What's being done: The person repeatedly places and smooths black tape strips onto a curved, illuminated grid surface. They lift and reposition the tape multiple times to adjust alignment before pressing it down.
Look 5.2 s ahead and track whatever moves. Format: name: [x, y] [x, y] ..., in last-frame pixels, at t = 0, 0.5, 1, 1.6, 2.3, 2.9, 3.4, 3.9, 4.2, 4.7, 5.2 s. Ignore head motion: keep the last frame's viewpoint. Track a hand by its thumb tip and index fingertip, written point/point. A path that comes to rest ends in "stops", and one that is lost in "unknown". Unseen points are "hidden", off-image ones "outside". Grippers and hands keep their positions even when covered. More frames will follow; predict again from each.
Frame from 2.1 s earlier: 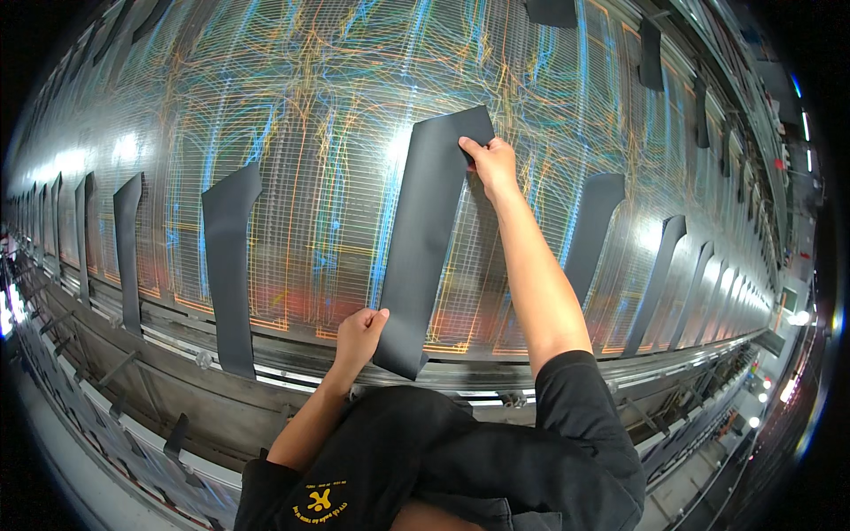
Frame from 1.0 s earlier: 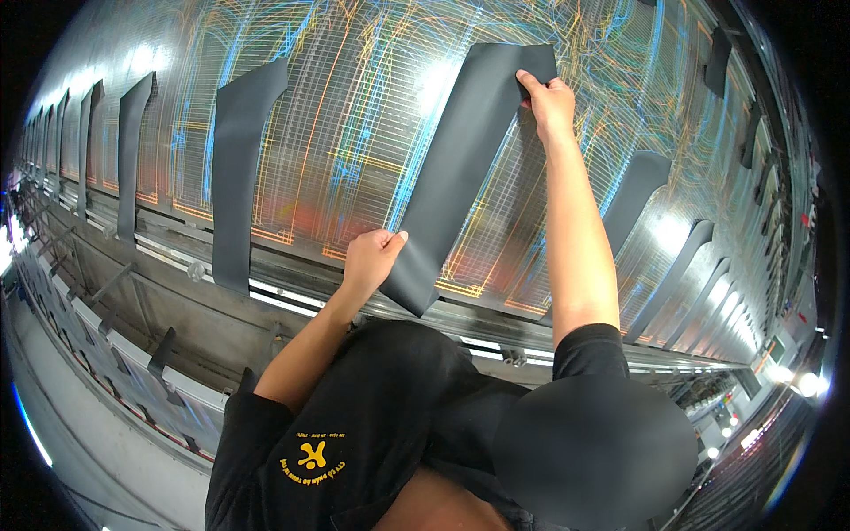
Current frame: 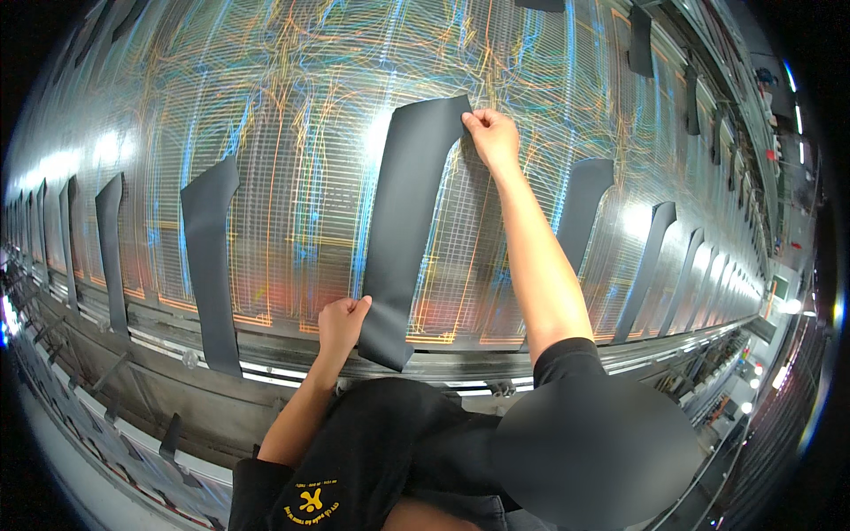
black tape strip: [402, 226] [404, 224] [400, 232] [399, 235] [404, 230] [395, 246] stops
left hand: [370, 298]/[359, 317] [367, 299]/[358, 314] [369, 299]/[357, 320] [374, 312]/[369, 313] [369, 336]/[361, 343] [377, 365]/[367, 351] outside outside outside outside outside
right hand: [464, 116]/[471, 119] [461, 118]/[469, 122] [415, 146]/[433, 114] [401, 117]/[423, 84] [371, 274]/[383, 230] [382, 322]/[374, 292] [378, 341]/[375, 293] [382, 338]/[376, 297] [375, 328]/[376, 292] [354, 328]/[378, 295] [361, 266]/[392, 233]

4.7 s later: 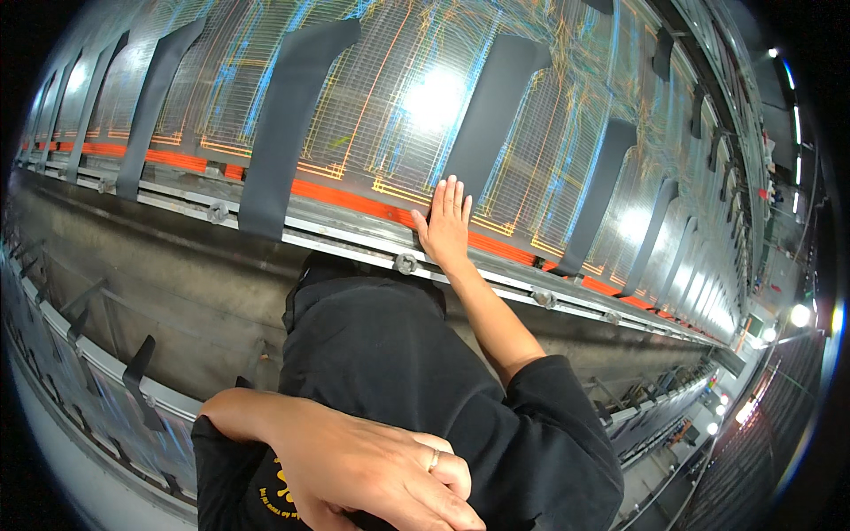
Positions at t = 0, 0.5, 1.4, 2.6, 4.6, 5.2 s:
black tape strip: [282, 126] [282, 126] [282, 126] [300, 123] [322, 92] [325, 94]
left hand: outside [358, 517]/outside [253, 187]/[258, 190] [228, 172]/[243, 173] [265, 157]/[259, 171] [267, 149]/[262, 165]
right hand: [412, 212]/[445, 182] [436, 149]/[468, 129] [473, 85]/[507, 74] [357, 27]/[351, 31] outside outside

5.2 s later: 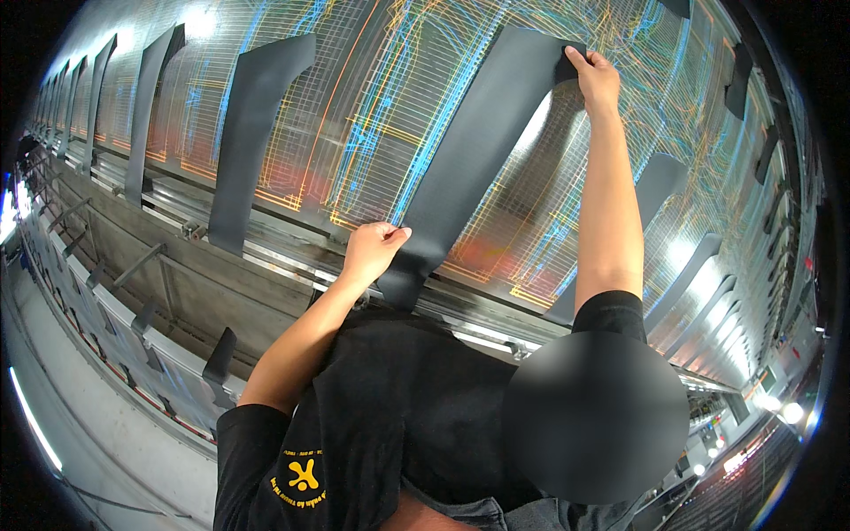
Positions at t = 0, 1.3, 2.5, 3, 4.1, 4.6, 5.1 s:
black tape strip: [467, 157] [464, 156] [465, 156] [455, 158] [463, 163] [455, 170] [465, 151]
left hand: [411, 230]/[398, 236] [403, 232]/[389, 245] [405, 232]/[390, 247] [403, 227]/[393, 232] [402, 257]/[389, 257] [391, 268]/[383, 261] [408, 290]/[403, 262]
right hand: [567, 48]/[572, 57] [559, 52]/[568, 61] [536, 55]/[556, 27] [442, 144]/[479, 108] [420, 222]/[443, 186] [442, 147]/[472, 108] [489, 69]/[532, 51]

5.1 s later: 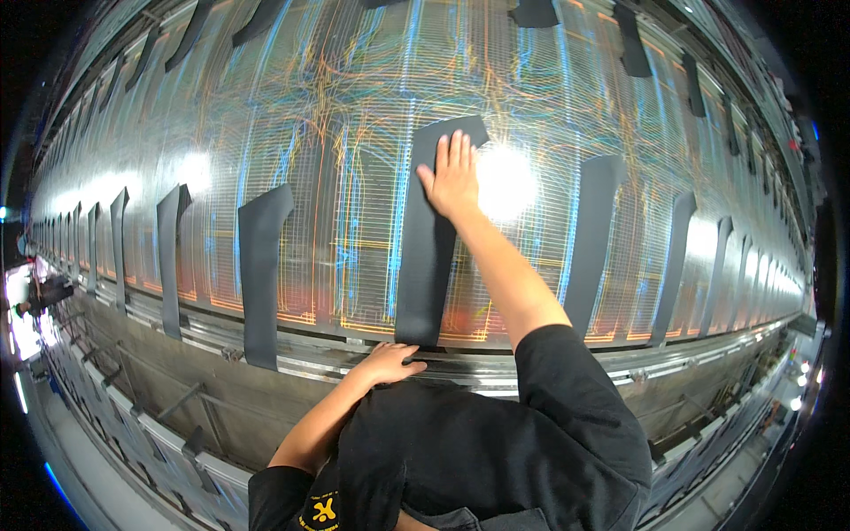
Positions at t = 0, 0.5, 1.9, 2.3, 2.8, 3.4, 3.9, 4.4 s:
black tape strip: [259, 276] [259, 276] [259, 276] [259, 276] [259, 276] [259, 276] [264, 267] [237, 297]
left hand: [424, 369]/[415, 348] [356, 345]/[357, 338] [356, 421]/[361, 416] [343, 412]/[345, 409] [285, 404]/[292, 402] [236, 336]/[242, 325] [235, 315]/[251, 318] [197, 369]/[208, 361]
right hand: [421, 167]/[447, 136] [399, 339]/[414, 300] [422, 363]/[428, 347] [353, 411]/[358, 403] [303, 414]/[307, 412] [292, 338]/[305, 331] [238, 319]/[244, 324] [229, 272]/[213, 276]

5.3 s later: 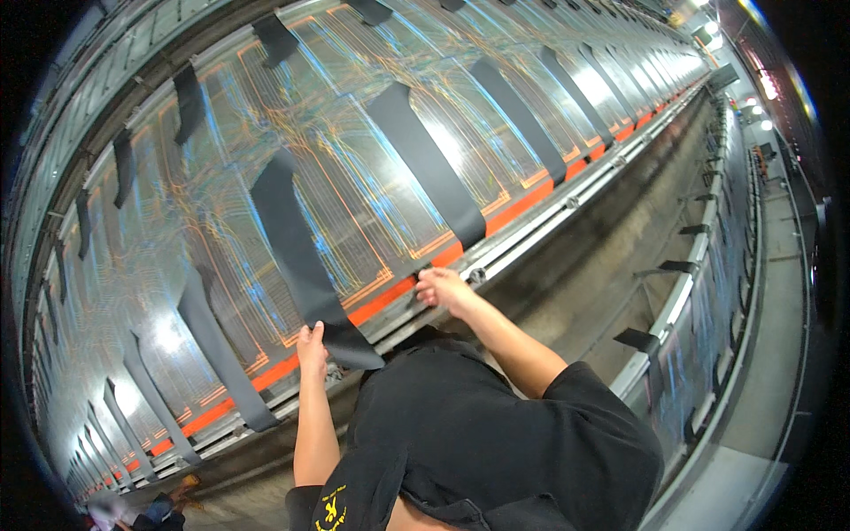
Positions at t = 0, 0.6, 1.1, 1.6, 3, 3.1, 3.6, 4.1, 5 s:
black tape strip: [428, 162] [431, 163] [430, 157] [450, 148] [424, 153] [425, 154] [425, 158] [429, 166] [425, 165]
black tape strip: [300, 263] [254, 262] stops
left hand: [319, 322]/[322, 321] [338, 302]/[332, 300] [405, 164]/[428, 166] [382, 94]/[380, 98] [375, 112]/[371, 110] [375, 112]/[371, 110] [375, 111]/[371, 109] [371, 108]/[368, 107] [372, 109]/[364, 103]
right hand: [421, 273]/[419, 277] [466, 222]/[471, 229] [462, 199]/[457, 205] [517, 237]/[510, 239] [499, 251]/[500, 257] [499, 251]/[499, 256] [496, 252]/[497, 259] [491, 254]/[494, 260] [488, 256]/[495, 263]

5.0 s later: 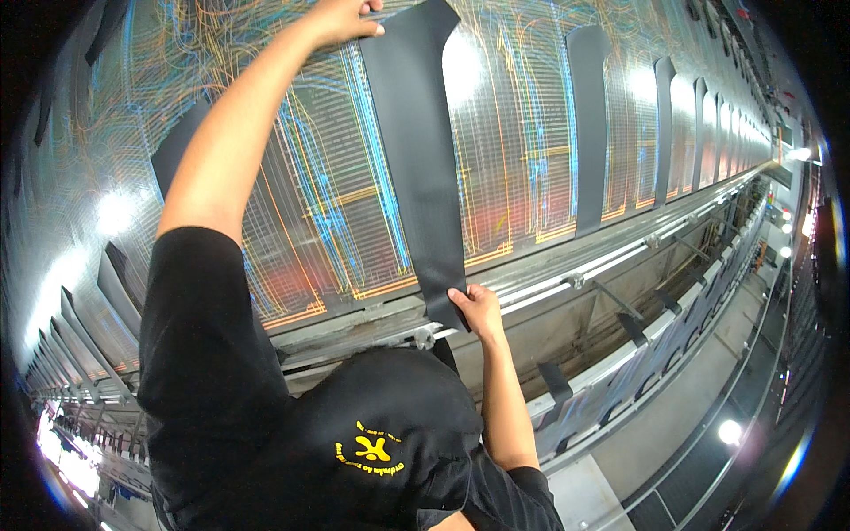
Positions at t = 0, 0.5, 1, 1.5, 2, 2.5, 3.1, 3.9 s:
black tape strip: [422, 162] [427, 167] [425, 173] [426, 176] [421, 165] [422, 168] [424, 178] [426, 179]
left hand: [378, 31]/[369, 16] [459, 85]/[453, 39] [446, 93]/[430, 50] [434, 247]/[420, 199] [396, 280]/[381, 258] [312, 310]/[305, 298] [334, 129]/[321, 121] [370, 37]/[353, 39]
right hand: [451, 292]/[455, 298] [451, 293]/[453, 299] [454, 290]/[456, 293] [446, 293]/[455, 274] [418, 285]/[429, 260] [444, 258]/[457, 243] [450, 260]/[447, 269] [462, 288]/[448, 290]

